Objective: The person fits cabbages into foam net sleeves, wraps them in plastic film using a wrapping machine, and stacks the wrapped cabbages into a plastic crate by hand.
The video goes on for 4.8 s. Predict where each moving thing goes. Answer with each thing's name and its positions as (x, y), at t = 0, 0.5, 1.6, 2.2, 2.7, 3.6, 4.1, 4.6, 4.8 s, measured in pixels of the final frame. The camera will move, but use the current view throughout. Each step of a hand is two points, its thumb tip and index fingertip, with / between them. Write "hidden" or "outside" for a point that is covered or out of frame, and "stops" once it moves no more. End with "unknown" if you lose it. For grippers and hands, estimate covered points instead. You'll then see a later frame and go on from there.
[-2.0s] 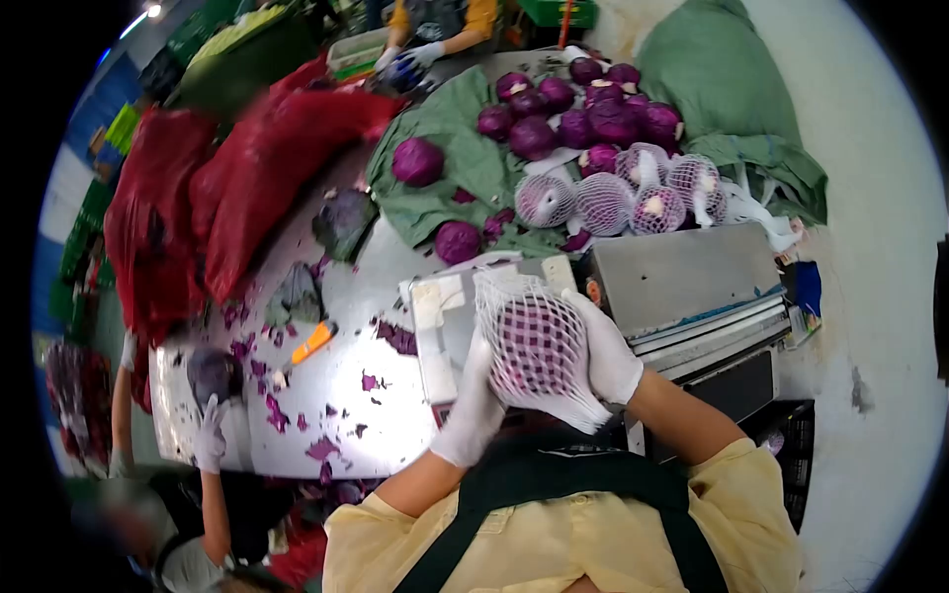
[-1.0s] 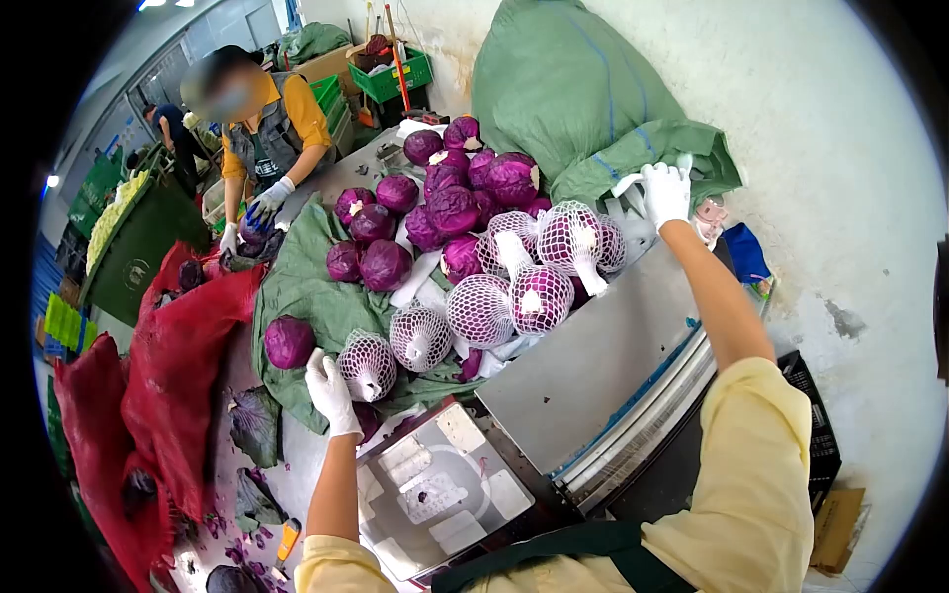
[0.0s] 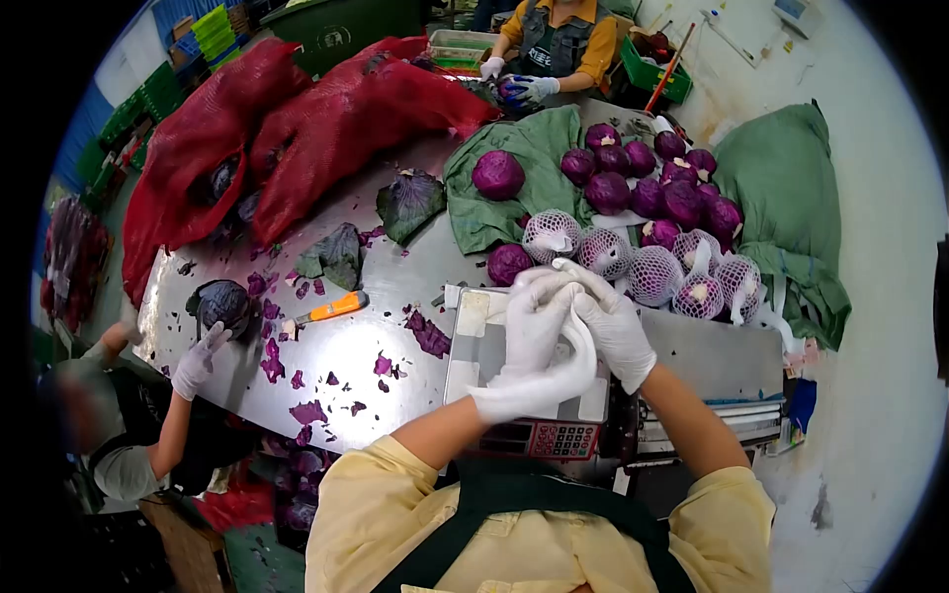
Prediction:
red cabbage: (498, 175) (498, 175) (478, 300) (556, 459) (740, 533) (744, 379) (755, 384) stops
white foam net sleeve: (564, 371) (513, 239) (484, 292) (562, 461) (738, 524) (745, 380) (757, 385) stops
clear plastic wrapping film: hidden hidden hidden hidden hidden (715, 428) (715, 428) (728, 424) (779, 413)
left hand: (564, 288)/(565, 280) (489, 204)/(486, 206) (429, 271)/(476, 265) (526, 391)/(557, 393) (690, 482)/(695, 470) (750, 349)/(739, 360) (687, 429)/(718, 406) (708, 437)/(707, 436) (769, 433)/(775, 422)
right hand: (575, 292)/(560, 277) (531, 202)/(535, 192) (521, 242)/(507, 245) (630, 434)/(611, 431) (774, 514)/(761, 509) (769, 353)/(759, 357) (790, 414)/(791, 397) (786, 430)/(786, 431) (841, 396)/(840, 399)

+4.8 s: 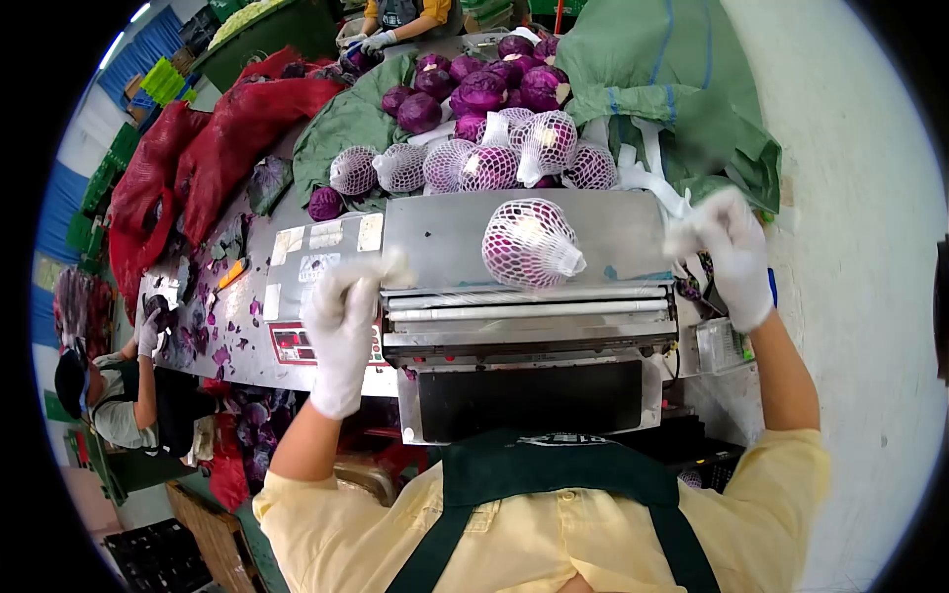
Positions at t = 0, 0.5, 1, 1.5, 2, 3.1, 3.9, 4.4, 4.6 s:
red cabbage: (529, 243) (554, 295) (560, 413) (567, 457) (527, 487) (701, 504) hidden hidden hidden
white foam net sleeve: (532, 243) (554, 295) (561, 413) (567, 458) (527, 488) (701, 504) hidden hidden hidden
red cabbage in foam net: (547, 142) (547, 142) (547, 142) (547, 142) (547, 142) hidden (550, 140) (554, 135) (544, 216)
clear plastic wrapping film: (531, 270) (554, 292) (534, 380) (539, 459) hidden hidden (530, 321) stops
left hand: (374, 278)/(383, 261) (540, 273)/(543, 259) (512, 438)/(515, 417) (460, 451)/(464, 471) (552, 427)/(550, 432) (659, 458)/(655, 460) (523, 125)/(517, 125) (502, 90)/(515, 115) (514, 176)/(524, 192)
right hand: (687, 224)/(688, 230) (589, 321)/(574, 261) (619, 426)/(598, 427) (646, 442)/(639, 463) (555, 453)/(544, 437) (710, 514)/(704, 499) (550, 194)/(579, 128) (571, 160)/(579, 95) (581, 244)/(562, 175)

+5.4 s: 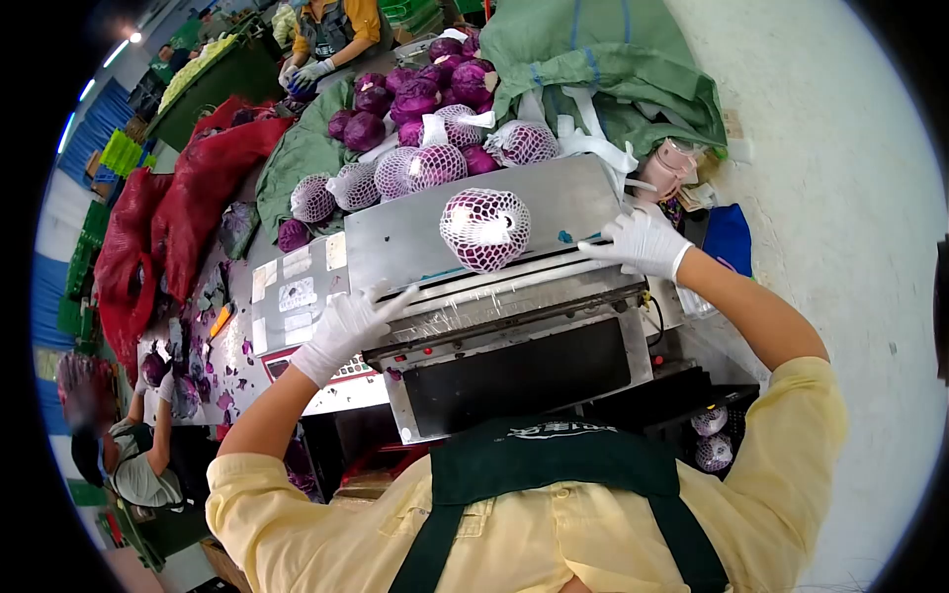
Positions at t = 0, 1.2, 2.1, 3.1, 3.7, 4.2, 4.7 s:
red cabbage in foam net: (485, 228) (529, 377) (564, 411) (693, 462) (719, 490) hidden hidden
red cabbage in foam net: (436, 166) (436, 166) (436, 166) (436, 166) (436, 166) (436, 166) (428, 141)
clear plastic wrapping film: (497, 301) (506, 344) (494, 301) stops
left hand: (383, 315)/(409, 280) (492, 350)/(521, 370) (551, 429)/(556, 424) (679, 456)/(671, 437) (619, 407)/(616, 403) (414, 190)/(403, 178) (388, 122)/(413, 131)
right hand: (622, 261)/(588, 246) (568, 404)/(538, 376) (581, 422)/(583, 415) (726, 466)/(715, 443) (729, 484)/(720, 480) (545, 204)/(547, 178) (428, 137)/(440, 125)

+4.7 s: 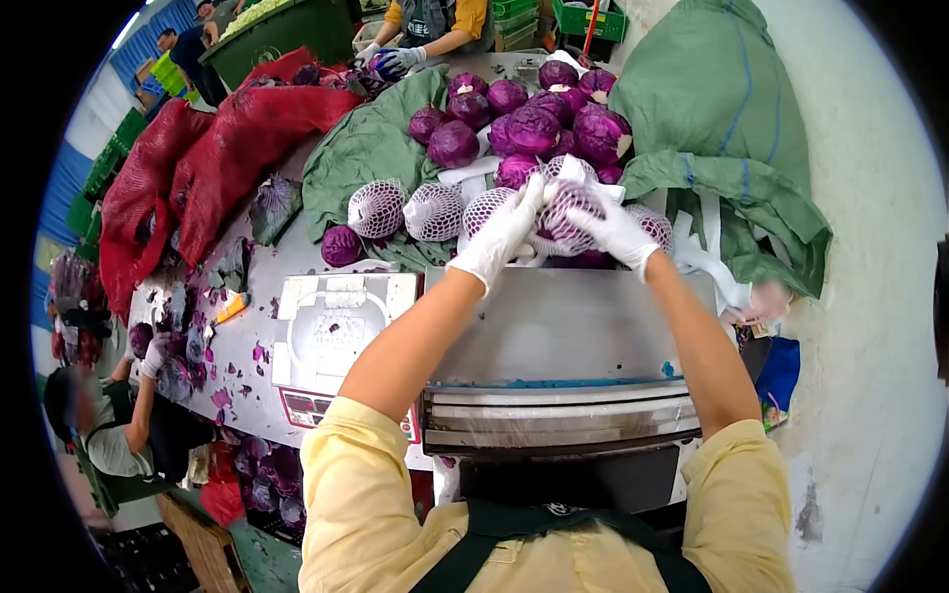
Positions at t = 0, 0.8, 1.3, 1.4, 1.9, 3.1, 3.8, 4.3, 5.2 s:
red cabbage in foam net: (565, 216) (631, 363) (631, 363) (631, 363) (629, 358) (596, 527) outside (704, 587) outside
clear plastic wrapping film: (564, 415) (564, 415) (586, 402) (602, 408) (610, 355) (571, 524) (602, 422) stops
left hand: (528, 176)/(544, 191) (503, 417)/(538, 384) (497, 417)/(506, 410) (487, 425)/(490, 427) (613, 400)/(625, 316) (512, 528)/(521, 541) (606, 545)/(633, 547) outside/(682, 573) (651, 496)/(645, 480)
right hand: (572, 215)/(576, 195) (718, 405)/(714, 368) (692, 412)/(691, 411) (723, 411)/(725, 412) (635, 375)/(634, 316) (660, 514)/(656, 526) (624, 571)/(604, 573) (717, 587)/(712, 569) (745, 528)/(752, 522)

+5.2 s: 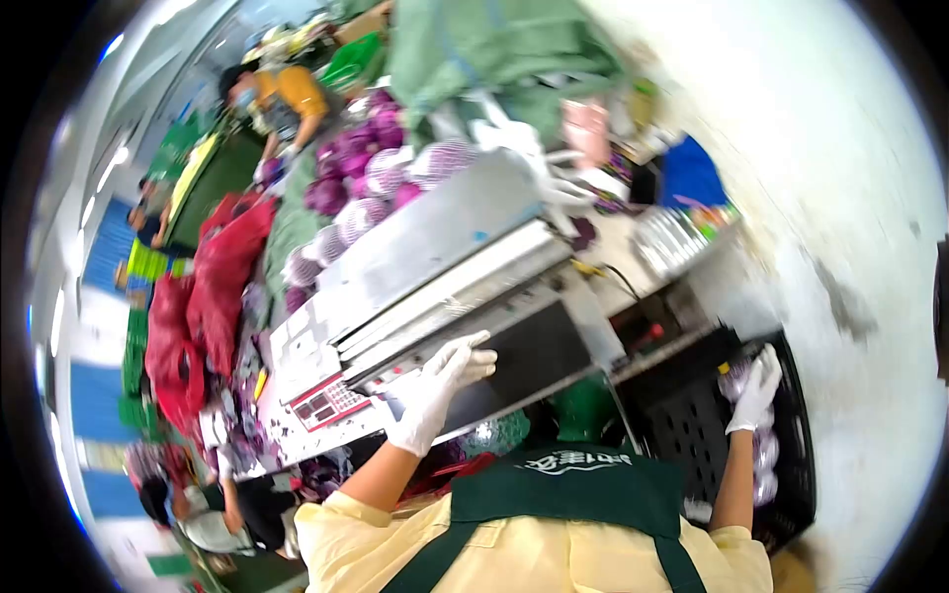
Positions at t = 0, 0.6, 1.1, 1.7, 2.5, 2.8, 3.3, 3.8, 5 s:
red cabbage in foam net: (442, 163) (431, 162) (427, 139) (391, 252) (336, 240) (336, 240) (394, 351) (434, 389) (382, 452)
clear plastic wrapping film: (452, 311) (452, 311) (452, 311) (452, 311) (406, 306) (386, 243) (439, 338) (468, 375) (413, 316)
left hand: (464, 344)/(482, 338) (398, 163)/(400, 163) (388, 125)/(415, 132) (348, 254)/(358, 238) (324, 343)/(331, 342) (321, 263)/(295, 227) (365, 321)/(429, 350) (387, 426)/(404, 431) (365, 387)/(417, 384)
right hand: (758, 366)/(767, 355) (427, 171)/(444, 136) (419, 108)/(434, 106) (380, 194)/(381, 200) (443, 249)/(450, 248) (386, 168)/(377, 157) (459, 350)/(455, 350) (535, 390)/(529, 381) (370, 386)/(372, 358)

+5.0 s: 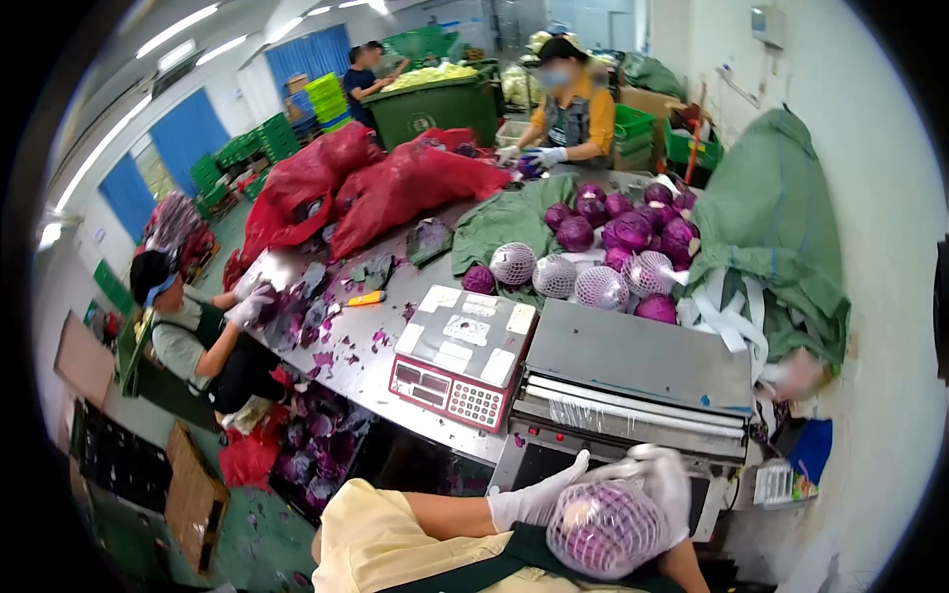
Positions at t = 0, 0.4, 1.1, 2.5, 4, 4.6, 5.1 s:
red cabbage in foam net: (603, 526) (705, 571) outside hidden hidden hidden hidden
red cabbage: (655, 310) hidden hidden (671, 317) (641, 362) (642, 351) (642, 351)
white foam net sleeve: hidden hidden hidden hidden (704, 304) (699, 409) (686, 451)
left hand: (587, 452)/(627, 480) (675, 548)/(699, 532) (689, 543)/(683, 545) (665, 286)/(647, 301) (639, 305)/(644, 304) (665, 373)/(663, 356) (681, 403)/(679, 395)
right hand: (646, 474)/(641, 447) (722, 567)/(710, 544) outside (662, 287)/(666, 286) (709, 308)/(712, 312) (722, 396)/(721, 407) (713, 450)/(716, 454)

